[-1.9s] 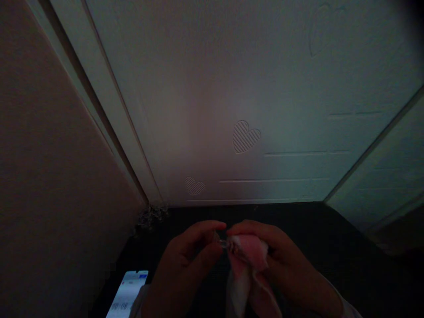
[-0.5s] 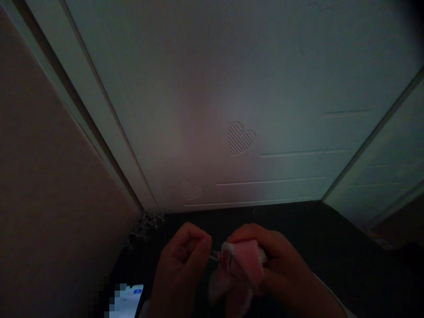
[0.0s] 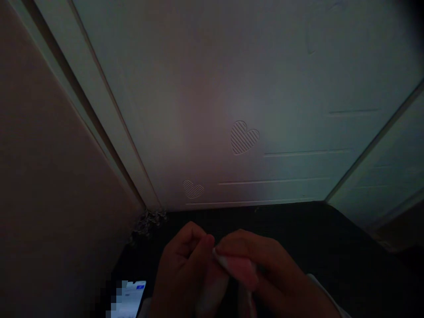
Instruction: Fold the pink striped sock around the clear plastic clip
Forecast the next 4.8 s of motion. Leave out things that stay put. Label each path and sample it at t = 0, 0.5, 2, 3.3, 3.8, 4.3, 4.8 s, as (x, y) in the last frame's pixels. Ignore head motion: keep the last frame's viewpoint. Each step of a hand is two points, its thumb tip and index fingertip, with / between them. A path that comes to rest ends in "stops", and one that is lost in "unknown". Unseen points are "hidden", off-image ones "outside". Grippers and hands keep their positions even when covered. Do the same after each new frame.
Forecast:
small clear stemmed glass: (217, 255) (220, 252) (229, 242) (225, 248) (226, 251) (226, 243) (221, 248)
pink and white striped cloth: (235, 275) (242, 270) (249, 264) (248, 267) (248, 274) (243, 261) (243, 278)
left hand: (216, 236)/(208, 255) (217, 245)/(217, 250) (210, 244)/(205, 214) (205, 242)/(203, 218) (209, 244)/(212, 225) (205, 236)/(207, 219) (215, 243)/(216, 224)
right hand: (236, 269)/(211, 260) (241, 275)/(226, 252) (234, 249)/(237, 242) (242, 264)/(238, 244) (238, 265)/(230, 255) (239, 252)/(234, 229) (244, 267)/(222, 244)

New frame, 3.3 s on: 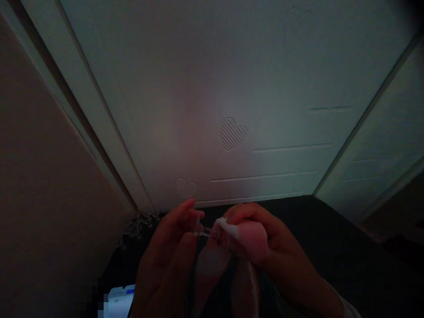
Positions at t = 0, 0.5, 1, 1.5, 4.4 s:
small clear stemmed glass: (216, 234) (216, 237) (217, 230) (211, 234) (224, 225)
pink and white striped cloth: (238, 251) (238, 258) (234, 246) (233, 261) hidden
left hand: (195, 228)/(194, 209) (199, 229)/(203, 214) (195, 222)/(198, 209) (205, 228)/(207, 212) (212, 242)/(202, 228)
right hand: (233, 249)/(228, 229) (229, 251)/(221, 241) (230, 239)/(224, 216) (235, 252)/(212, 230) unknown

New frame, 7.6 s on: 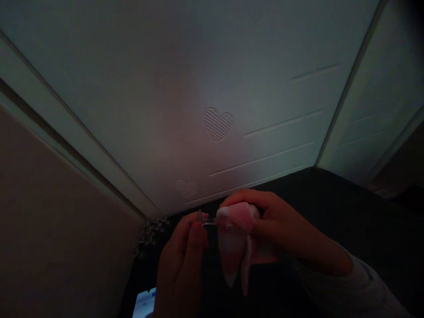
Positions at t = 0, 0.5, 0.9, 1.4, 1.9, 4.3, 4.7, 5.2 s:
small clear stemmed glass: (220, 222) (219, 220) (221, 221) (221, 219) (220, 226) (230, 229) (229, 226) (226, 224)
pink and white striped cloth: (238, 232) (238, 229) (239, 230) (240, 229) (240, 232) (256, 244) (254, 238) (249, 237)
left hand: (201, 219)/(210, 225) (201, 220)/(210, 214) (200, 223)/(206, 212) (199, 225)/(202, 209) (198, 219)/(205, 217) (208, 241)/(208, 214) (208, 238)/(208, 214) (195, 228)/(197, 210)
right hand: (235, 223)/(221, 215) (232, 221)/(227, 215) (232, 222)/(228, 216) (234, 222)/(226, 217) (238, 220)/(224, 198) (240, 229)/(238, 213) stops

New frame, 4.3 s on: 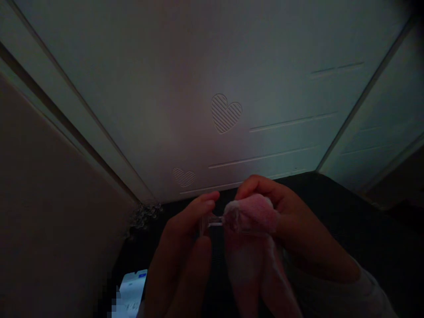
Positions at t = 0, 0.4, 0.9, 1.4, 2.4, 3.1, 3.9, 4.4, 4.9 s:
small clear stemmed glass: (227, 222) (226, 218) (222, 215) (220, 221) (217, 214) (218, 211) (224, 219) (226, 226) (229, 227)
pink and white striped cloth: (252, 239) (251, 234) (245, 232) (244, 233) (241, 229) (239, 225) (243, 232) (245, 237) (246, 237)
left hand: (202, 231)/(204, 203) (202, 228)/(204, 203) (189, 217)/(193, 199) (194, 215)/(201, 221) (196, 220)/(199, 206) (193, 218)/(195, 204) (218, 210)/(216, 208) (222, 216)/(222, 217) (225, 216)/(223, 225)
right hand: (237, 223)/(237, 206) (236, 221)/(235, 207) (234, 218)/(236, 208) (237, 221)/(230, 213) (236, 217)/(228, 208) (236, 216)/(228, 207) (232, 217)/(225, 215) (239, 231)/(230, 225) (241, 231)/(231, 223)

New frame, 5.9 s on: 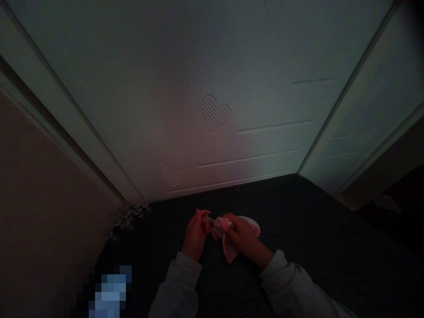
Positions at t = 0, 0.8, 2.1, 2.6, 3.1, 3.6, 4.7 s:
left hand: (200, 209)/(210, 213) (209, 215)/(210, 214) stops
right hand: (225, 226)/(219, 225) (230, 227)/(220, 219) (227, 224)/(221, 218) (227, 226)/(220, 223) (227, 224)/(223, 213) (224, 223)/(220, 221) (226, 225)/(222, 222)

